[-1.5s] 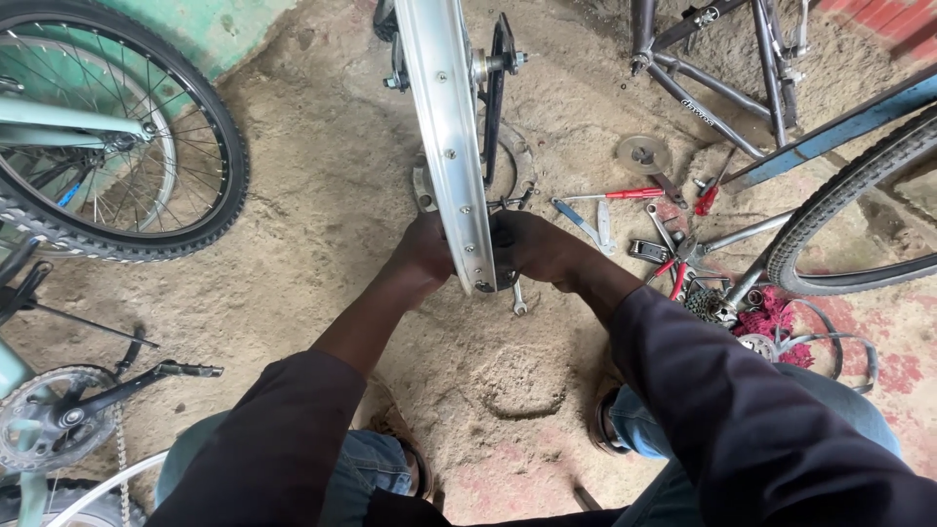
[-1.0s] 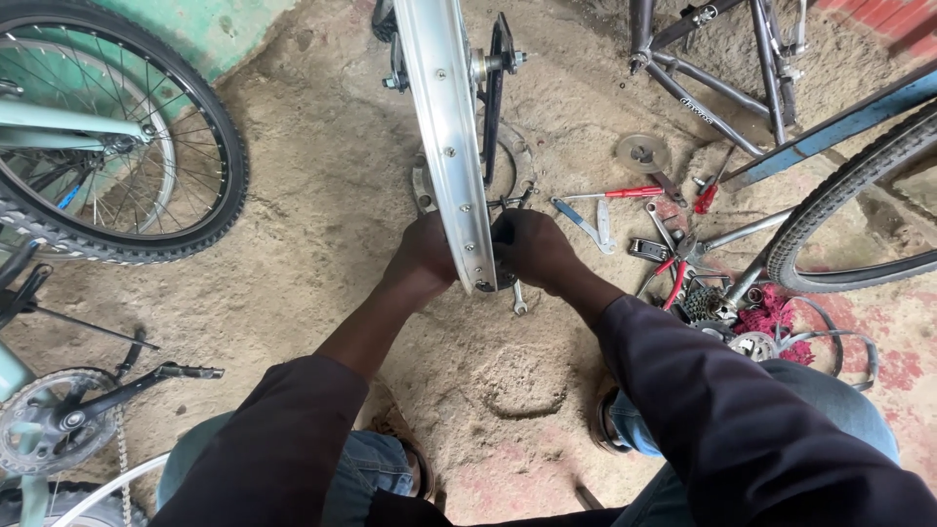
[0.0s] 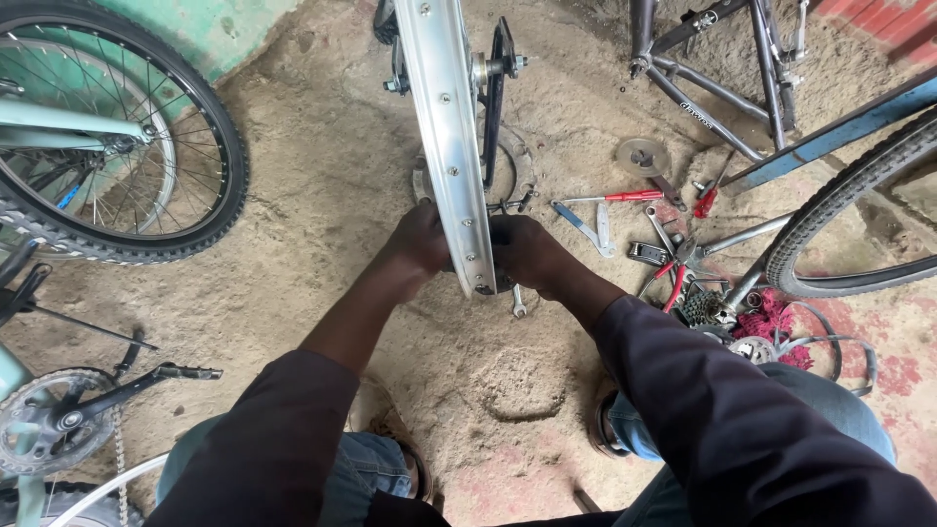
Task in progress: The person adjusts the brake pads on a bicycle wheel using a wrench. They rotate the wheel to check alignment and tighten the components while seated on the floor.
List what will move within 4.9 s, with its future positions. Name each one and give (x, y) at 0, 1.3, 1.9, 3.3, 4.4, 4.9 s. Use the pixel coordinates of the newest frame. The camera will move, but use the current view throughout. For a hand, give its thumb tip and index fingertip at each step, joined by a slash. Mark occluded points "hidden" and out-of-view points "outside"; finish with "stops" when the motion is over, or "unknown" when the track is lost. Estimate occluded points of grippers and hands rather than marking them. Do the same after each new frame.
silver spoked bicycle wheel without tire: (451, 124) (448, 126) (444, 128) (448, 126) (492, 119) (471, 132)
left hand: (464, 219)/(465, 216) (474, 232)/(473, 225) (477, 238)/(474, 229) (487, 244)/(482, 229) (480, 231)/(473, 223) (471, 247)/(470, 245)
right hand: (476, 252)/(471, 247) (501, 240)/(499, 233) (488, 246)/(483, 232) (475, 249)/(473, 230) (478, 252)/(483, 244) (490, 232)/(497, 228)

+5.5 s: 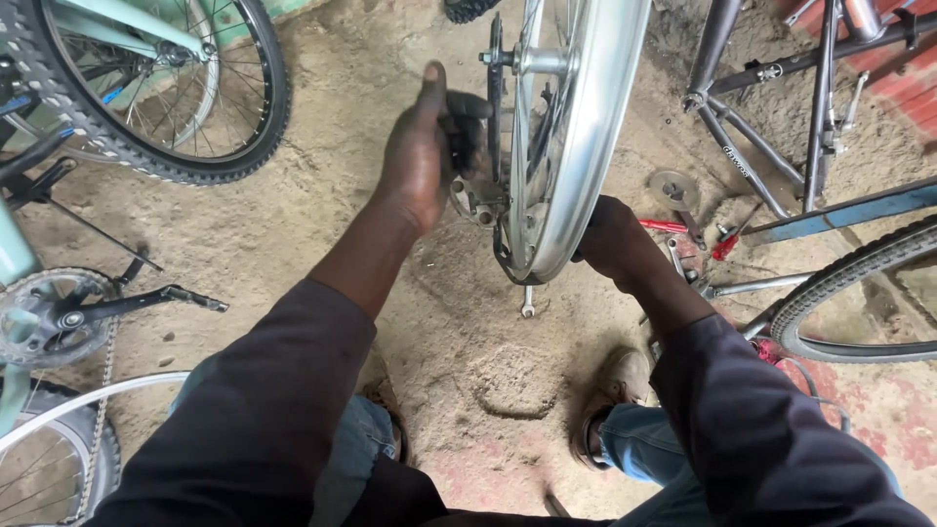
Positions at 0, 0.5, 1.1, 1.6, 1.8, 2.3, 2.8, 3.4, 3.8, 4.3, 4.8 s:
left hand: (427, 72)/(486, 118) (481, 132)/(499, 166) (487, 146)/(501, 177) (499, 158)/(495, 178) (514, 166)/(505, 188) (430, 83)/(491, 121) (477, 133)/(506, 167) (500, 157)/(506, 190) (522, 141)/(539, 161) (521, 150)/(538, 169) (526, 190)/(516, 193)
right hand: (550, 234)/(553, 236) (542, 259)/(558, 252) (539, 283)/(569, 261) (536, 282)/(559, 254) (536, 284)/(564, 255) (546, 299)/(555, 252) (519, 288)/(558, 253) (526, 278)/(556, 251) (534, 270)/(557, 250) (539, 260)/(555, 247) (553, 244)/(562, 239)

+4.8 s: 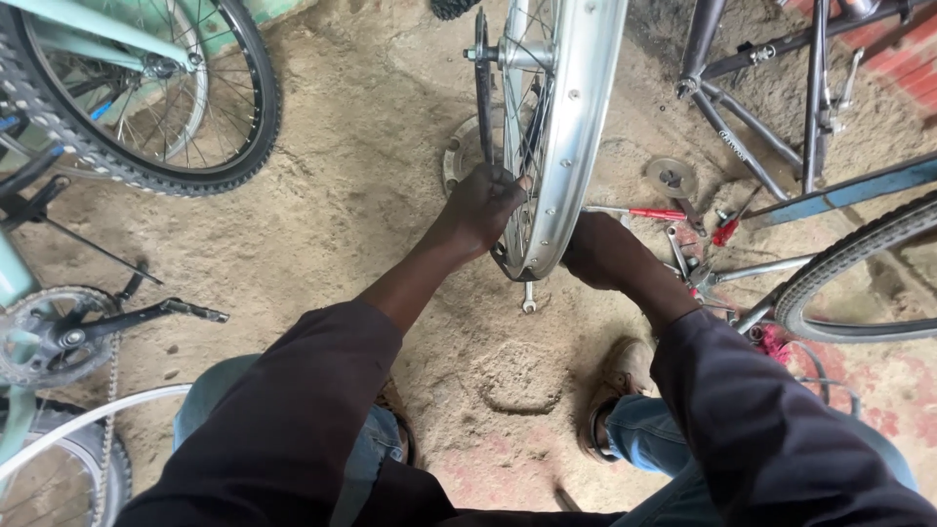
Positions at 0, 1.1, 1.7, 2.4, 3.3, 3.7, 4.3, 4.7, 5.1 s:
silver spoked bicycle wheel without tire: (556, 117) (511, 111) (509, 113) (511, 109) (512, 110) (513, 111) (512, 117) (508, 119) (521, 120)
left hand: (522, 182)/(512, 186) (512, 194)/(512, 196) (508, 198)/(507, 199) (510, 206)/(508, 205) (540, 194)/(535, 193) (532, 198)/(527, 196) (534, 198)/(527, 195) (530, 199)/(524, 196) (526, 208)/(520, 203)
right hand: (551, 237)/(560, 231) (540, 230)/(536, 213) (532, 226)/(521, 217) (523, 233)/(521, 221) (528, 234)/(526, 220) (535, 232)/(524, 219) (529, 236)/(518, 221) (526, 239)/(518, 223) (529, 234)/(525, 224)

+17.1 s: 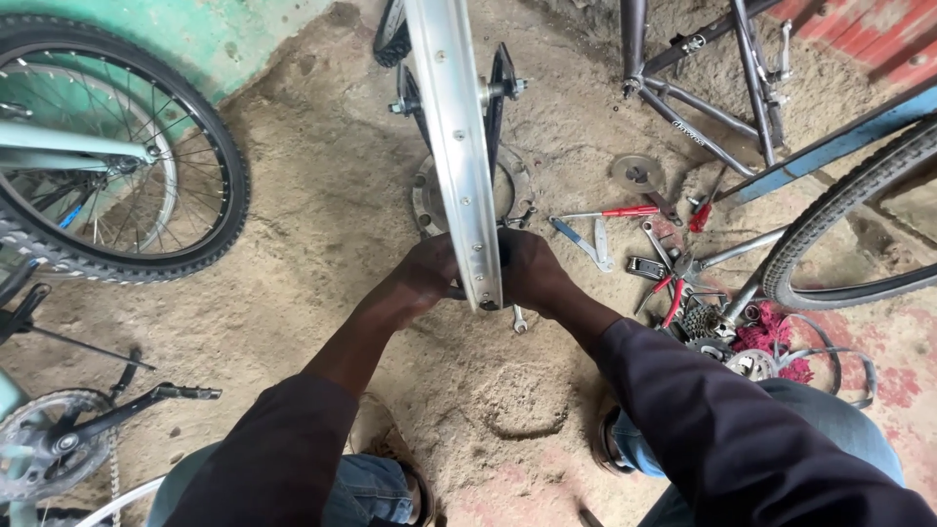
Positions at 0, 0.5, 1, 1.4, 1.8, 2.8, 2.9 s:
silver spoked bicycle wheel without tire: (458, 139) (478, 98) (456, 110) (472, 137) stops
left hand: (481, 245)/(488, 240) (481, 251)/(486, 256) (248, 131)/(334, 144) (419, 228)/(434, 237) (423, 229)/(434, 243) (436, 237)/(446, 251) (441, 238)/(448, 250)
right hand: (506, 235)/(497, 242) (498, 236)/(490, 240) (518, 221)/(503, 222) (523, 222)/(507, 251) (506, 239)/(489, 261) (497, 251)/(486, 259) (497, 256)/(485, 260)

